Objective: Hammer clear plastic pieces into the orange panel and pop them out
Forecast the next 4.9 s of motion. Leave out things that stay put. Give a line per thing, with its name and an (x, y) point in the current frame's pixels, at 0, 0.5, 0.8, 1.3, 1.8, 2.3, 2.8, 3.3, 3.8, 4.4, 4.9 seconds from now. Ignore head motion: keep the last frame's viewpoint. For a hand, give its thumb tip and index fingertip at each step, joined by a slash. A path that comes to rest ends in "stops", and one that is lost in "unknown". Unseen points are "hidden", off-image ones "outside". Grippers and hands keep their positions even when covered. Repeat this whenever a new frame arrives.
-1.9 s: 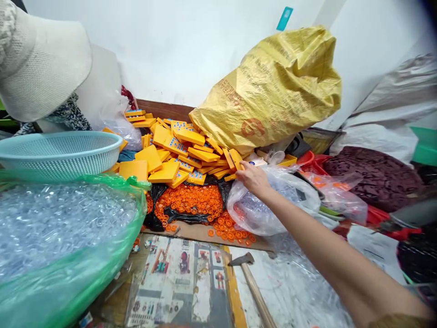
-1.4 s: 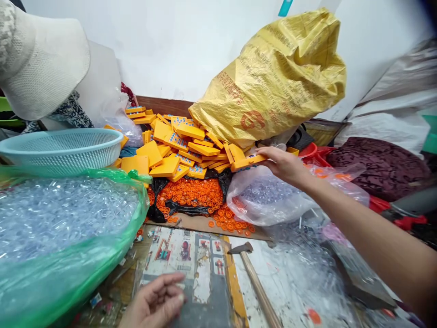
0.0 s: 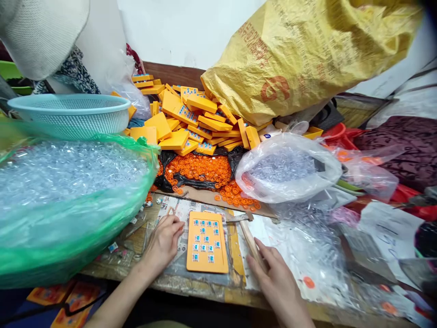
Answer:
wooden-handled hammer: (251, 244) (224, 243) (221, 244) (257, 257) (242, 255) (248, 251) (258, 261) (249, 272) (251, 279) (250, 277) (248, 263)
left hand: (180, 228)/(187, 226) (192, 221)/(197, 198) (193, 223)/(191, 196) (179, 203)/(186, 203) (200, 222)/(205, 206) (198, 215)/(200, 200) (178, 211)/(184, 213) (192, 314)/(206, 303) (229, 308)/(239, 296) (225, 319)/(241, 305) (167, 241)/(178, 238)
right hand: (251, 252)/(251, 239) (227, 253)/(218, 227) (227, 252)/(218, 227) (247, 258)/(254, 237) (236, 256)/(236, 230) (237, 247)/(240, 225) (243, 258)/(256, 238) (235, 258)/(249, 237) stops

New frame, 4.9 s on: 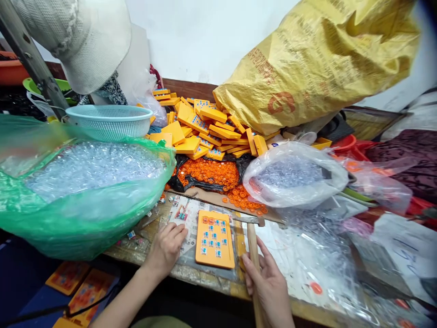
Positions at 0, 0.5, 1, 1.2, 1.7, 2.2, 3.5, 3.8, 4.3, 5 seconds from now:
wooden-handled hammer: (255, 261) (258, 272) (256, 279) (256, 279) (255, 274) (254, 272) (252, 256) (251, 257) (257, 259) (258, 264)
left hand: (180, 233)/(190, 232) (183, 235)/(189, 230) (183, 235)/(188, 232) (183, 236)/(188, 233) (182, 233)/(189, 221) (217, 224)/(222, 204) (216, 214)/(210, 203) (228, 203)/(233, 203) (223, 209)/(230, 202) (226, 227)/(227, 205)
right hand: (245, 254)/(256, 237) (245, 252)/(258, 236) (244, 252)/(257, 235) (243, 253)/(256, 235) (243, 253)/(256, 235) (243, 251)/(254, 235) (241, 242)/(251, 229) (228, 252)/(247, 229) (245, 252)/(254, 235) (247, 257)/(254, 239)

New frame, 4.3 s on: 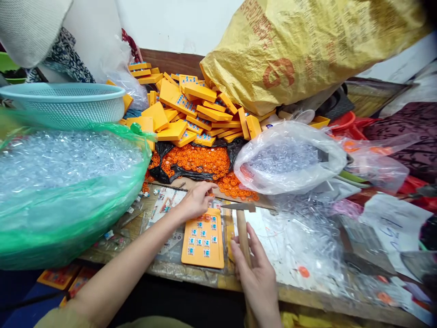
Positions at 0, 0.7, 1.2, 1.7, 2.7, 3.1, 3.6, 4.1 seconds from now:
wooden-handled hammer: (245, 249) (246, 253) (242, 247) (243, 248) (240, 253) (255, 253) (257, 254) (242, 264)
small orange disc: hidden hidden hidden hidden hidden hidden (175, 208) (206, 228)
left hand: (212, 198)/(219, 190) (214, 217)/(216, 194) (217, 179)/(223, 178) (177, 213)/(183, 214) (214, 226)/(218, 202) (178, 176)/(183, 175) (176, 206)/(181, 204) (203, 233)/(211, 213)
right hand: (232, 243)/(244, 223) (234, 248)/(243, 228) (219, 251)/(245, 221) (218, 251)/(242, 222) (242, 263)/(236, 237) (246, 249)/(255, 233) (244, 248)/(255, 231) (238, 271)/(235, 243)

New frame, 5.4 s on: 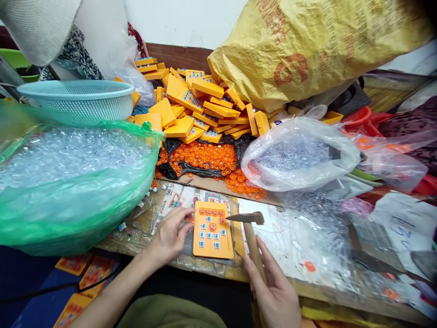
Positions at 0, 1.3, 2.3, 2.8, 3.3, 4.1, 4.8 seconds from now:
wooden-handled hammer: (255, 257) (264, 263) (241, 262) (234, 261) (266, 262) (263, 272) (264, 263)
left hand: (190, 220)/(196, 212) (185, 180)/(188, 177) (207, 236)/(212, 214) (207, 238)/(214, 215) (193, 178)/(191, 174) (218, 239)/(225, 218) (201, 204)/(204, 194)
right hand: (246, 258)/(253, 237) (253, 259)/(266, 240) (245, 278)/(238, 250) (242, 278)/(233, 251) (253, 256)/(262, 239) (254, 276)/(256, 252) (254, 265)/(259, 245)

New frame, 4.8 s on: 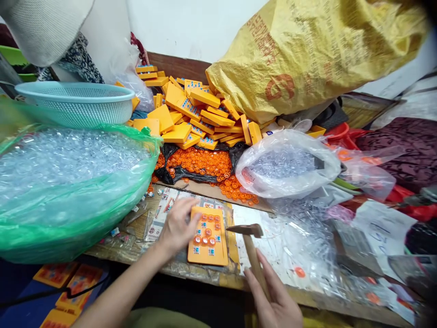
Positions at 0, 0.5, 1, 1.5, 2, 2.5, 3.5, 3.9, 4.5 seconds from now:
wooden-handled hammer: (257, 269) (259, 263) (239, 282) (225, 277) (228, 272) (222, 268) (231, 276) (242, 253) (245, 252)
left hand: (196, 210)/(199, 200) (194, 180)/(193, 176) (196, 255)/(200, 237) (193, 251)/(197, 232) (195, 251)/(196, 228) (195, 251)/(196, 228) (199, 250)/(194, 226) (188, 210)/(187, 196) (185, 196)/(189, 194)
right hand: (247, 271)/(251, 250) (249, 256)/(258, 239) (235, 287)/(233, 263) (232, 290)/(225, 263) (233, 290)/(226, 261) (234, 295)/(223, 264) (234, 287)/(225, 258) (222, 246)/(236, 224) (222, 248)/(234, 224)

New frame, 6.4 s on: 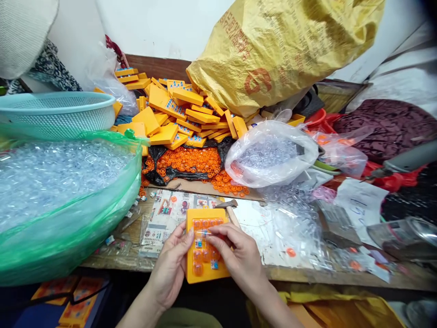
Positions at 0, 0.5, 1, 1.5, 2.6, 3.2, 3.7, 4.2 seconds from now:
orange plastic panel: (208, 244) (207, 247) (208, 246) (207, 237) (195, 235) (194, 235) (191, 233) (190, 237)
clear plastic strip: (203, 232) (205, 242) (205, 230) (207, 228) (192, 224) (191, 224) hidden hidden
clear plastic strip: hidden hidden hidden (214, 259) (202, 251) (202, 252) hidden hidden
clear plastic strip: hidden hidden hidden hidden hidden (256, 155) (202, 236) (202, 238)
left hand: (196, 230)/(194, 216) (199, 239)/(192, 220) (191, 224)/(199, 222) (222, 270)/(201, 221) (199, 248)/(191, 223) (199, 247)/(189, 219) (203, 249)/(182, 224) (198, 254)/(175, 229)
right hand: (212, 235)/(207, 234) (204, 240)/(227, 220) (260, 208)/(255, 206) (220, 259)/(216, 262) (244, 159)/(247, 156) (252, 162)/(246, 157) (214, 239)/(208, 229) (211, 240)/(210, 233)

